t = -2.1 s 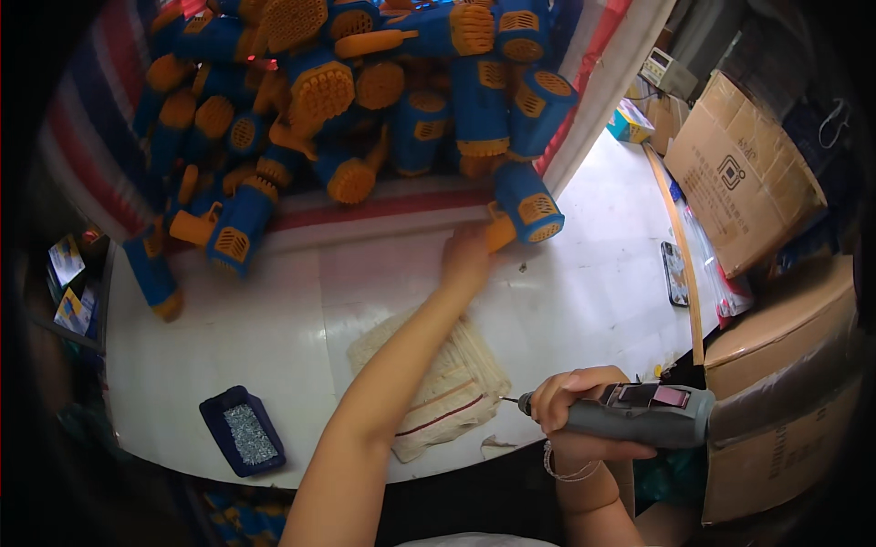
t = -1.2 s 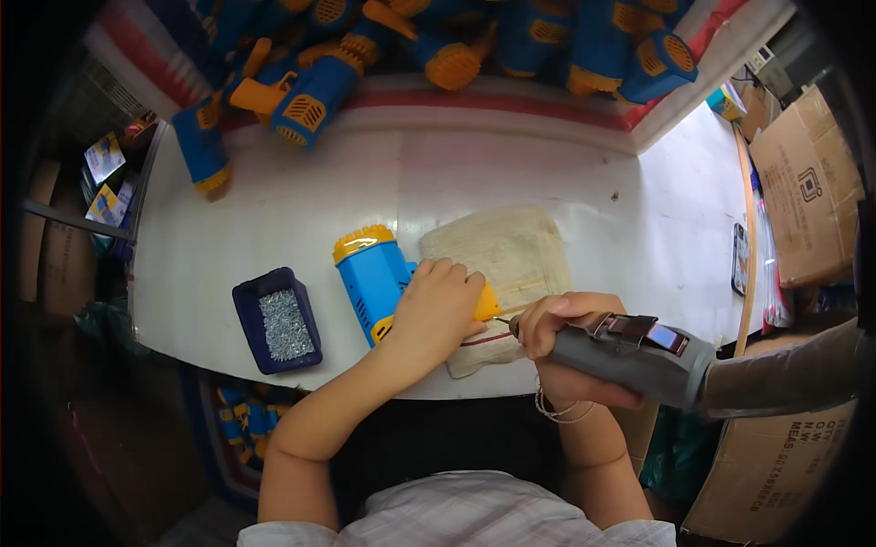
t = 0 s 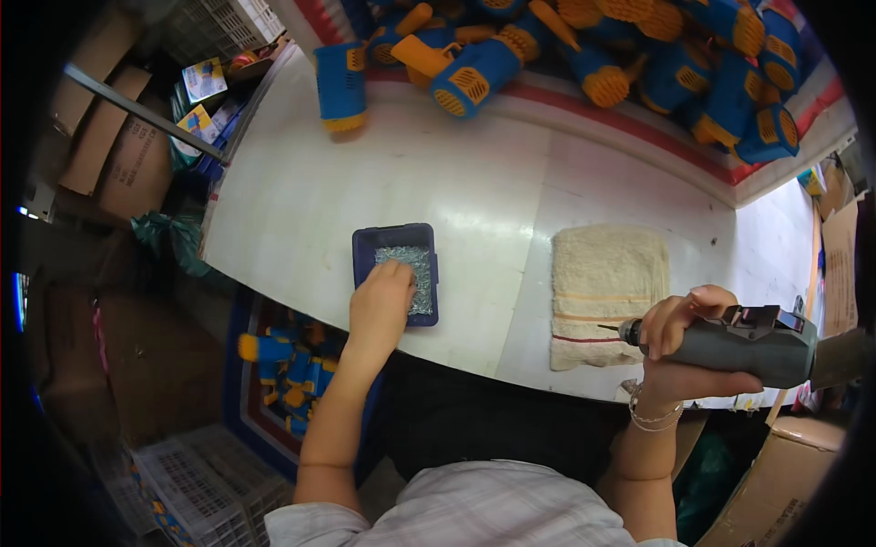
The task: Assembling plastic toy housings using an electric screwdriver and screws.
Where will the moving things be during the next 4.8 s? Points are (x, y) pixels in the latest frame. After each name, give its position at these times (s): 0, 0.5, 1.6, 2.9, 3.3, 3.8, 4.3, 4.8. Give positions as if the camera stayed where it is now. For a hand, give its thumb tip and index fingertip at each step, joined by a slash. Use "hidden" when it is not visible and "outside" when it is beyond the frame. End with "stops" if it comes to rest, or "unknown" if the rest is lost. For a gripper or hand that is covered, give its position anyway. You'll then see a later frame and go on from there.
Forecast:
gray electric screwdriver: (730, 345) (719, 349) (744, 384) (700, 351) (716, 339) (735, 369) (731, 378) (708, 350)
blue and orange toy gun: (475, 75) (475, 75) (475, 75) (492, 260) (494, 260) stops
left hand: (410, 292)/(405, 281) (416, 281)/(405, 281) (452, 100)/(419, 94) (564, 317)/(576, 276) (571, 316)/(585, 279) (586, 326)/(595, 314) (584, 342)/(589, 327) (568, 313)/(572, 285)
right hand: (759, 398)/(699, 281) (755, 411)/(680, 305) (769, 436)/(724, 357) (703, 394)/(646, 294) (674, 332)/(677, 296) (751, 438)/(702, 320) (746, 443)/(688, 334) (715, 400)/(656, 296)

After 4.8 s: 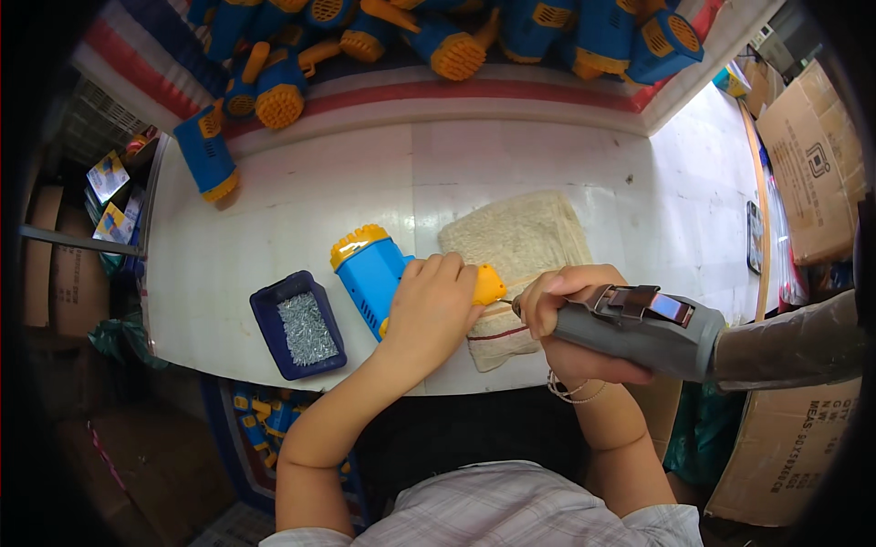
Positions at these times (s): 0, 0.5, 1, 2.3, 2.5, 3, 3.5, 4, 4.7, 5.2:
gray electric screwdriver: (630, 328) (613, 307) (659, 299) (661, 373) (672, 357) (683, 352) (649, 318) (625, 294) (652, 299) (648, 361)
blue and orange toy gun: (382, 280) (387, 279) (179, 413) hidden hidden hidden hidden hidden hidden hidden
blue and orange toy gun: (207, 155) (207, 155) (207, 155) (207, 155) (196, 142) (416, 283) (409, 279) (408, 276) (207, 446) hidden
left hand: (478, 310)/(471, 281) (481, 305)/(479, 271) (274, 377)/(239, 331) (369, 227)/(349, 192) (222, 139)/(177, 154) (395, 304)/(425, 284) (489, 315)/(502, 288) (504, 305)/(503, 276) (281, 369)/(271, 340) (324, 328)/(318, 323)
right hand: (650, 389)/(550, 277) (639, 364)/(541, 280) (705, 354)/(606, 211) (717, 435)/(613, 373) (723, 410)/(636, 345) (725, 409)/(633, 308) (671, 378)/(580, 262) (656, 346)/(565, 271) (704, 355)/(586, 227) (707, 426)/(564, 324)

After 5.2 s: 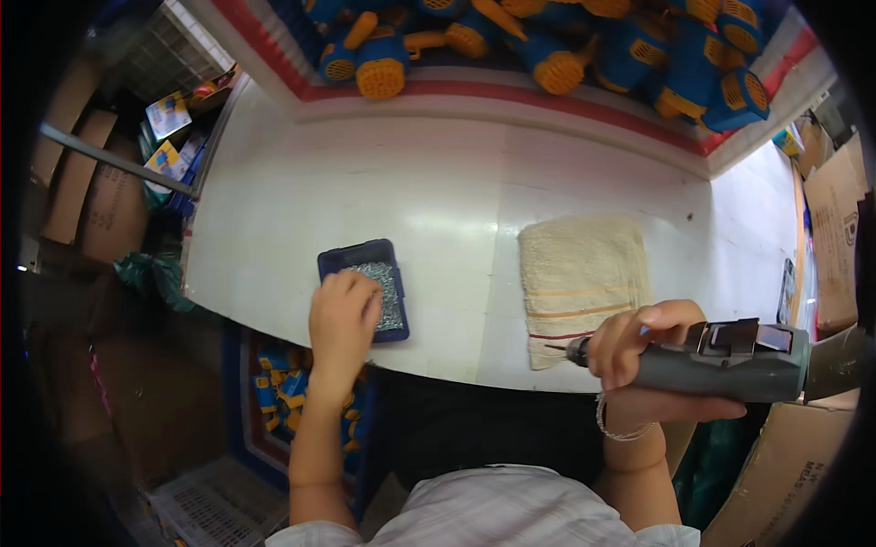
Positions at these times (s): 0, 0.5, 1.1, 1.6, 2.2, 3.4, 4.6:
gray electric screwdriver: (701, 366) (717, 354) (742, 334) (751, 352) (724, 316) (814, 178) (814, 178)
blue and orange toy gun: (382, 64) (382, 64) (373, 70) (505, 277) (495, 258) hidden hidden
left hand: (389, 300)/(384, 295) (530, 345)/(529, 336) (384, 76)/(360, 88) (433, 251)/(479, 232) (569, 304)/(582, 275) (292, 340)/(270, 280) outside
right hand: (746, 422)/(653, 315) (748, 429)/(644, 333) (748, 398)/(672, 311) (752, 422)/(696, 317) (716, 393)/(662, 272) (771, 149)/(760, 125) (705, 26)/(680, 23)

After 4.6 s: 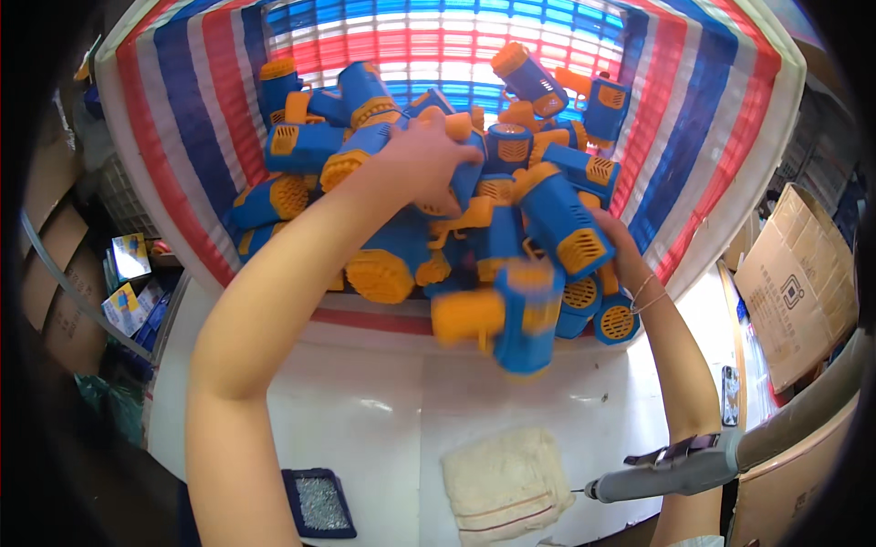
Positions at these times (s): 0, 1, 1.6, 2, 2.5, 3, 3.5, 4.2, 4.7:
gray electric screwdriver: (664, 475) (664, 475) (664, 475) (664, 475) (669, 304) (675, 452) (657, 526) outside (601, 517)
blue and orange toy gun: (449, 164) (342, 469) (395, 523) (393, 513) (398, 493) (405, 510) (405, 510) (399, 499) (394, 496)
blue and orange toy gun: (523, 317) (498, 469) (499, 444) (426, 362) (373, 382) stops
blue and orange toy gun: (564, 222) (611, 301) (613, 348) stops
left hand: (449, 213)/(473, 163) (410, 477)/(416, 453) outside/(464, 529) (464, 534)/(474, 513) (477, 514)/(476, 493) (327, 496)/(319, 484) (376, 527)/(375, 523) (459, 525)/(441, 498) (463, 519)/(464, 496)
right hand: (601, 212)/(577, 211) (617, 368)/(612, 362) (454, 474)/(446, 452) (492, 400)/(505, 348) (641, 388)/(654, 344) (578, 521)/(577, 489) outside outside outside/(525, 519)

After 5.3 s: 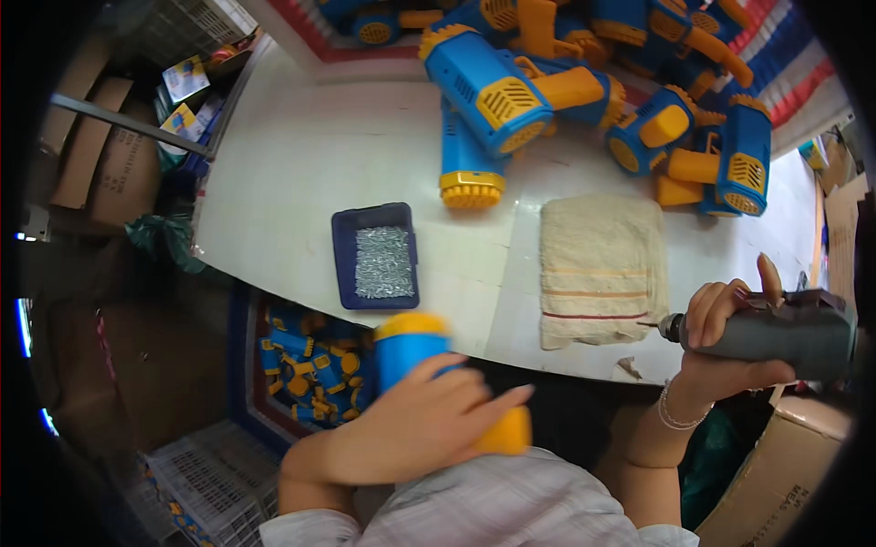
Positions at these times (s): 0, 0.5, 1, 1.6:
gray electric screwdriver: (766, 336) (722, 339) (708, 386) (724, 380)
left hand: (473, 439)/(513, 376) (397, 269)/(391, 257) (448, 310)/(450, 297) (599, 240)/(594, 202)
right hand: (789, 393)/(759, 244) (759, 386)/(667, 317) (753, 451)/(649, 370) (752, 425)/(677, 356)

